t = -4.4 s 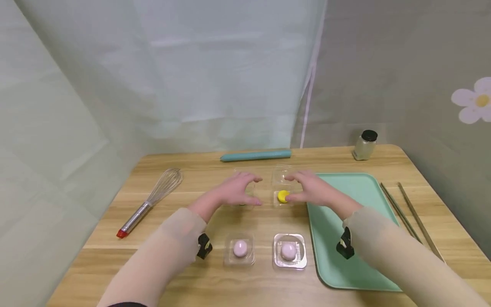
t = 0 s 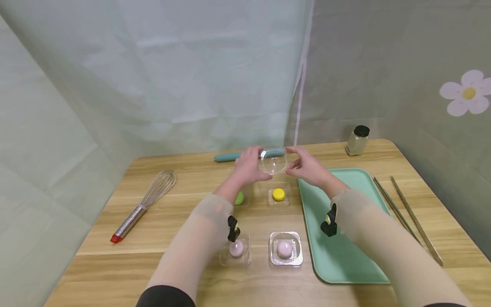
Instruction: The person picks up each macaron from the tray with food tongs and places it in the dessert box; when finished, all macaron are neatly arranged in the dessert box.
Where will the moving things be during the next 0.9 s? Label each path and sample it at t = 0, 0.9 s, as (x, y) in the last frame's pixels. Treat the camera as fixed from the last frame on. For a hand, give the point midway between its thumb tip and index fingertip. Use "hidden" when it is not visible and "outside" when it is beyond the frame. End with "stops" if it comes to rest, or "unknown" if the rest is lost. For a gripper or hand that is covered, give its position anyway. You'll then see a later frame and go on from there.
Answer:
clear plastic dessert box lid: (273, 161) (273, 171)

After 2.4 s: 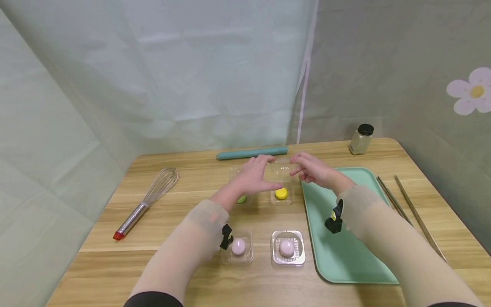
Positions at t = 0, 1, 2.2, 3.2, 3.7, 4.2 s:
clear plastic dessert box lid: (279, 172) (282, 176) (281, 190) stops
left hand: (271, 171) (270, 176) (269, 190) (267, 190) (251, 182) (223, 181)
right hand: (283, 160) (279, 174) (278, 191) (279, 193) (273, 181) (253, 176)

